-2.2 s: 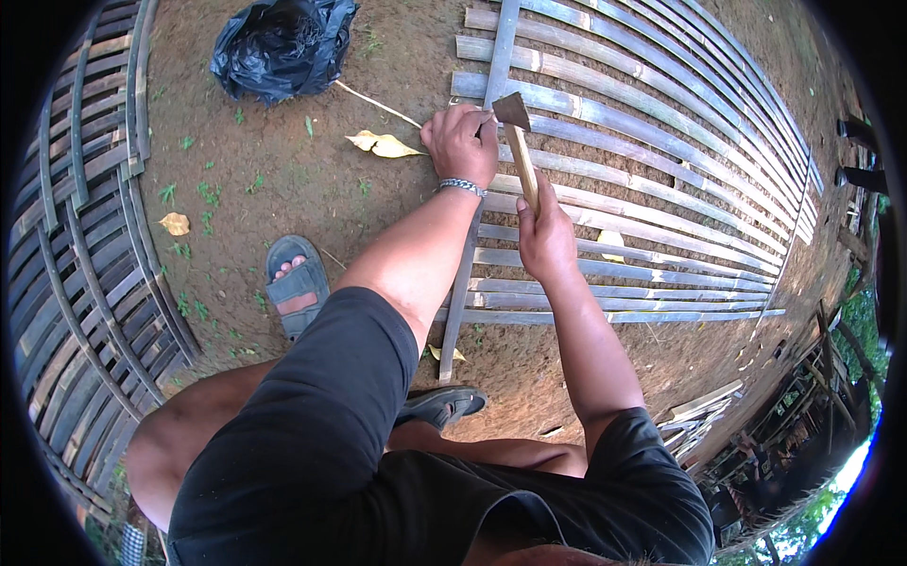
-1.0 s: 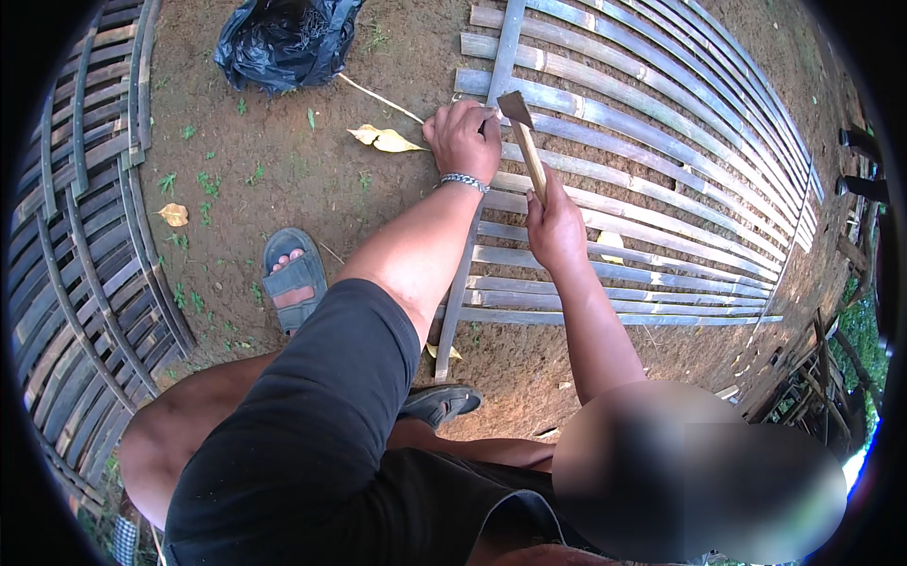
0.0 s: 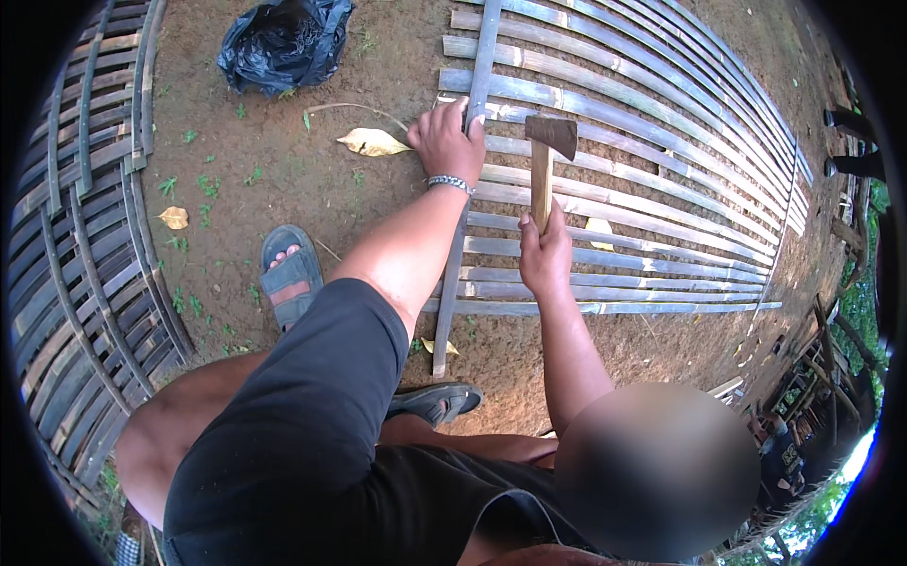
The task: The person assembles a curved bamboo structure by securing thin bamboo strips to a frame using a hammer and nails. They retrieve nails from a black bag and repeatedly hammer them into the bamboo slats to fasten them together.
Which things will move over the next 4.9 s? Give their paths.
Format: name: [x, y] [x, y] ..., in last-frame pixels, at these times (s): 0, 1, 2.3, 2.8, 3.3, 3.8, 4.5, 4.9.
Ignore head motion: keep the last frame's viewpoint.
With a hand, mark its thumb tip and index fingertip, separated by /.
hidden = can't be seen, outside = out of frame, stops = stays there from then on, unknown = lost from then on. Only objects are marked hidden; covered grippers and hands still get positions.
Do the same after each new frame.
hatchet with wooden handle: [543, 167] [525, 135] [517, 125] [564, 125] [513, 139] [538, 133] [561, 157] [507, 128]
left hand: [475, 123]/[463, 103] [467, 131]/[438, 106] stops
right hand: [527, 216]/[542, 195] [525, 183]/[534, 152] [529, 176]/[539, 147] [537, 168]/[550, 137] [524, 185]/[534, 163] [524, 180]/[538, 154] [529, 181]/[539, 156] [521, 180]/[528, 157]

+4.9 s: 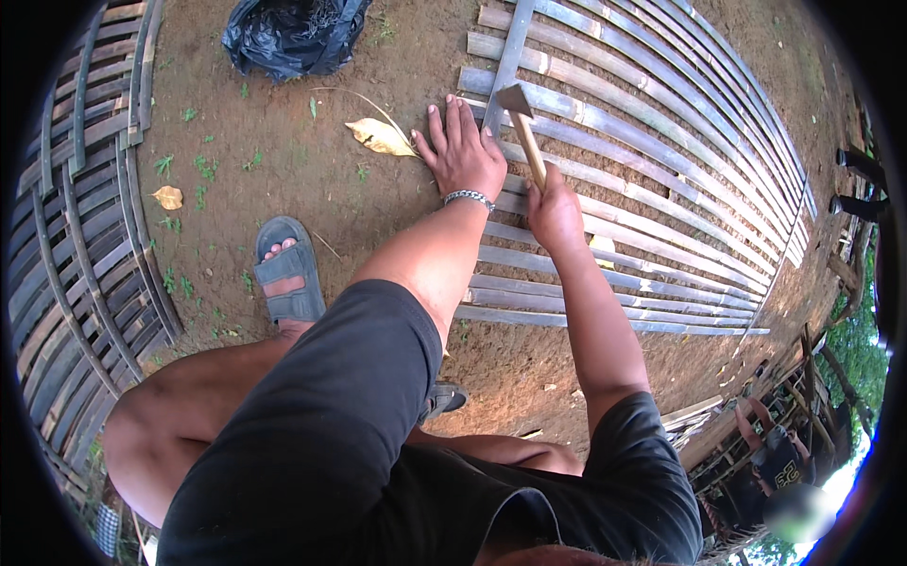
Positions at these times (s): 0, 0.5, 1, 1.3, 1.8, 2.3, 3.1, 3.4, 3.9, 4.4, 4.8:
hatchet with wooden handle: [524, 133] [529, 141] [573, 179] [553, 248] [535, 257] [498, 269] [506, 256] [493, 246] [486, 245] stops
left hand: [486, 133]/[460, 101] [486, 129]/[461, 98] [485, 131]/[457, 100] [466, 146]/[426, 107] [325, 26]/[322, 19] [312, 30]/[311, 25] [410, 92]/[404, 90] [442, 152]/[434, 147] [446, 155]/[439, 152] stops
right hand: [532, 189]/[542, 166] [538, 184]/[552, 166] [548, 230]/[558, 219] [510, 283]/[518, 277] [492, 289]/[501, 283] [461, 305]/[473, 299] [465, 287]/[478, 282] [452, 275]/[461, 271] [445, 271]/[455, 265] stops

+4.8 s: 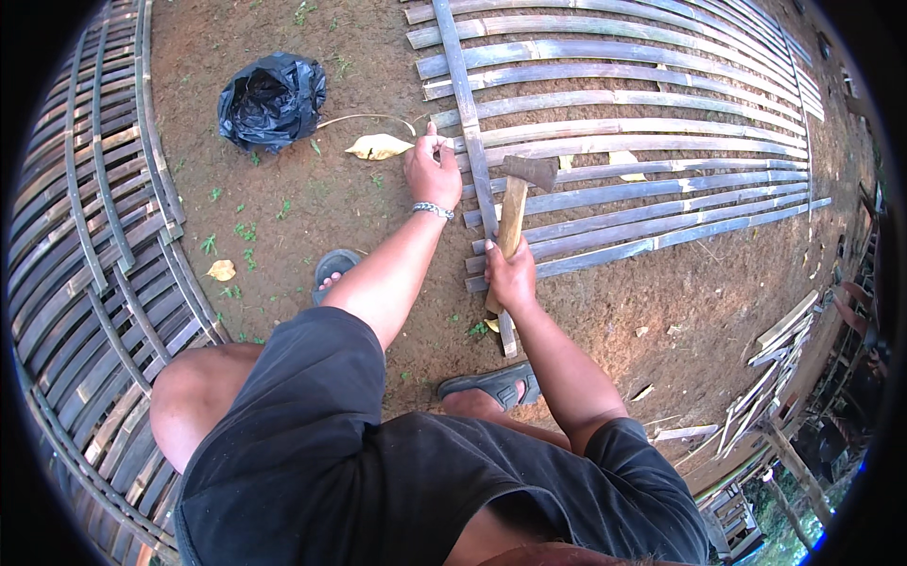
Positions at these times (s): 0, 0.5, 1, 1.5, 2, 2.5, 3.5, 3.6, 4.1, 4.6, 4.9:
hatchet with wooden handle: [514, 205] [514, 204] [515, 204] [515, 203] [516, 202] [515, 202] [522, 201] [526, 194] [529, 186] [534, 177] [533, 170]
left hand: [449, 146]/[442, 142] [452, 140]/[445, 140] [452, 140]/[445, 139] [452, 139]/[444, 140] [449, 138]/[443, 140] [448, 140]/[441, 140] [465, 120]/[457, 115] [465, 120]/[458, 115] [469, 117]/[461, 110] stops

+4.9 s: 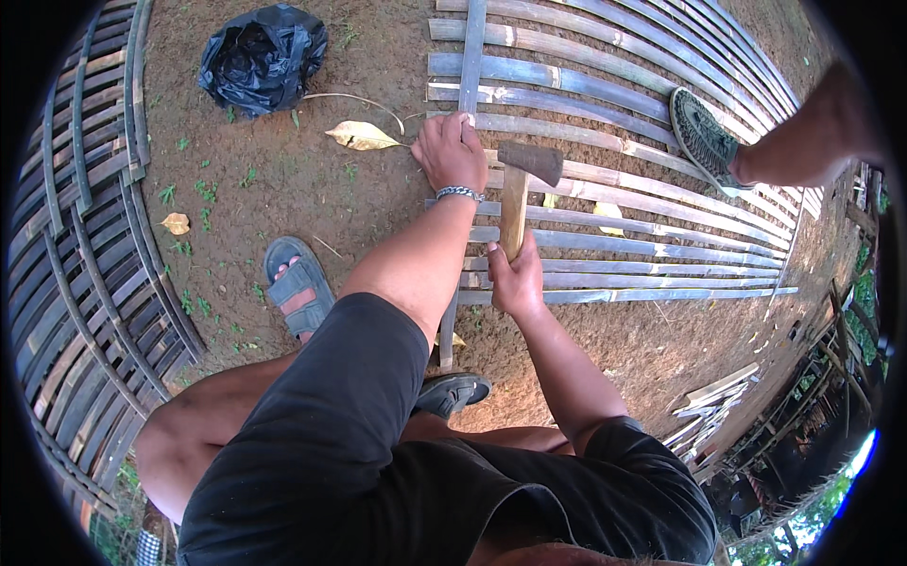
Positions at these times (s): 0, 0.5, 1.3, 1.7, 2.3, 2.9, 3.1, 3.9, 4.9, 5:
hatchet with wooden handle: [514, 197] [505, 152] [503, 150] [510, 148] [522, 141] [516, 146] [503, 150] [514, 149] [523, 151] [512, 146]
left hand: [468, 127]/[464, 117] [467, 125]/[464, 118] [469, 125]/[466, 120] [470, 123]/[467, 119] [469, 126]/[466, 122] [468, 125]/[467, 121] [468, 125]/[467, 122] [470, 127]/[465, 121] [462, 137]/[430, 115] [464, 138]/[432, 117]
right hand: [493, 245]/[505, 230] [512, 214]/[525, 180] [510, 210]/[523, 177] [515, 205]/[528, 170] [522, 203]/[535, 167] [521, 208]/[534, 169] [518, 212]/[527, 174] [522, 210]/[534, 171] stops

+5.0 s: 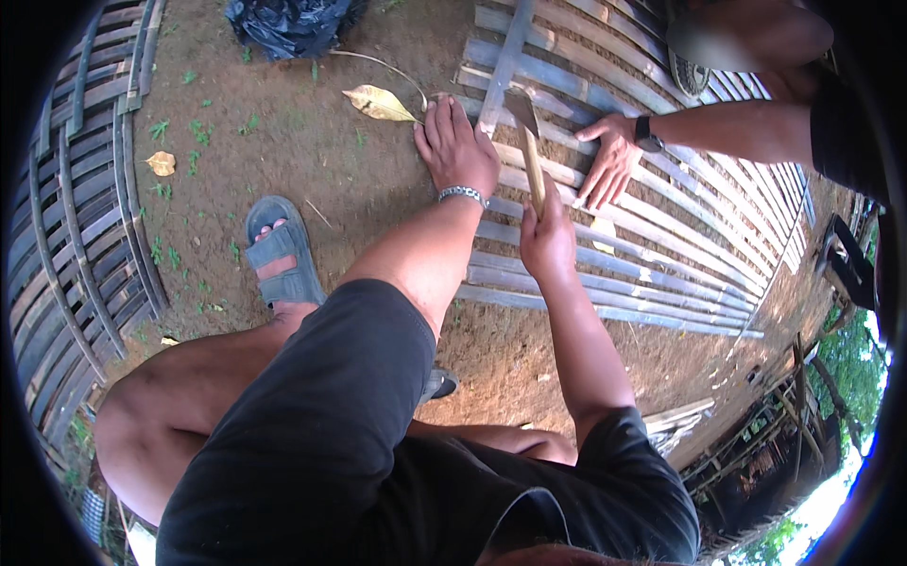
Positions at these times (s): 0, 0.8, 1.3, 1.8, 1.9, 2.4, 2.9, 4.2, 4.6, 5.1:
hatchet with wooden handle: [529, 146] [559, 164] [524, 145] [572, 165] [527, 151] [528, 150] [536, 152] [527, 350] [529, 309] [527, 303]
left hand: [481, 128]/[454, 100] [481, 129]/[455, 100] [481, 127]/[456, 99] [482, 126]/[455, 96] [483, 126]/[456, 98] [482, 124]/[456, 96] [482, 125]/[456, 96] [326, 7]/outside [310, 4]/outside [383, 84]/[398, 72]
right hand: [529, 205]/[545, 168] [533, 201]/[551, 166] [528, 204]/[538, 170] [537, 202]/[553, 173] [533, 203]/[548, 177] [522, 202]/[537, 176] [536, 214]/[548, 202] [500, 382]/[514, 378] [500, 338]/[509, 343] [497, 334]/[509, 332]

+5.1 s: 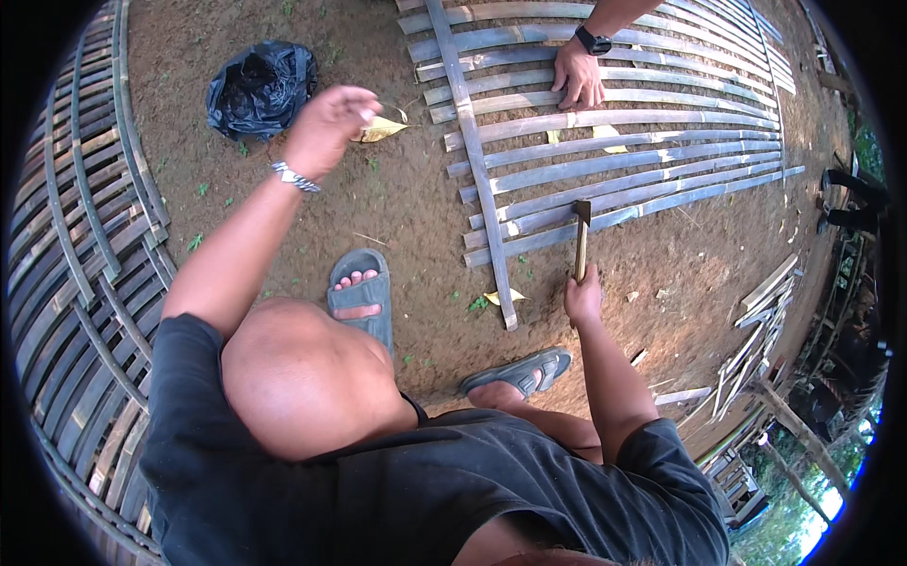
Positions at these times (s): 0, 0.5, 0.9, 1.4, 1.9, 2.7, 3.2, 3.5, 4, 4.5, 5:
hatchet with wooden handle: [582, 238] [564, 221] [537, 215] [540, 213] [534, 212] [512, 202] [522, 182] [571, 204] [560, 197] [544, 245] [542, 200]
small metal nail: hidden hidden hidden hidden hidden [481, 245] [477, 245] [429, 197] [457, 147] [458, 97] [455, 104]
left hand: [365, 112]/[370, 99] [413, 131]/[423, 135] [435, 126]/[428, 113] [437, 129]/[428, 116] [444, 148]/[436, 126] [469, 256]/[488, 225] [469, 249]/[462, 243] [428, 203]/[420, 207] [459, 150]/[453, 151] [458, 103]/[454, 98] [459, 107]/[454, 102]
right hand: [572, 278]/[580, 271] [550, 263]/[558, 253] [528, 257]/[535, 246] [529, 252]/[536, 243] [519, 251]/[529, 246] [476, 256]/[489, 244] [494, 243]/[508, 232] [566, 256]/[573, 239] [576, 250]/[576, 230] [539, 293]/[546, 283] [529, 253]/[536, 240]

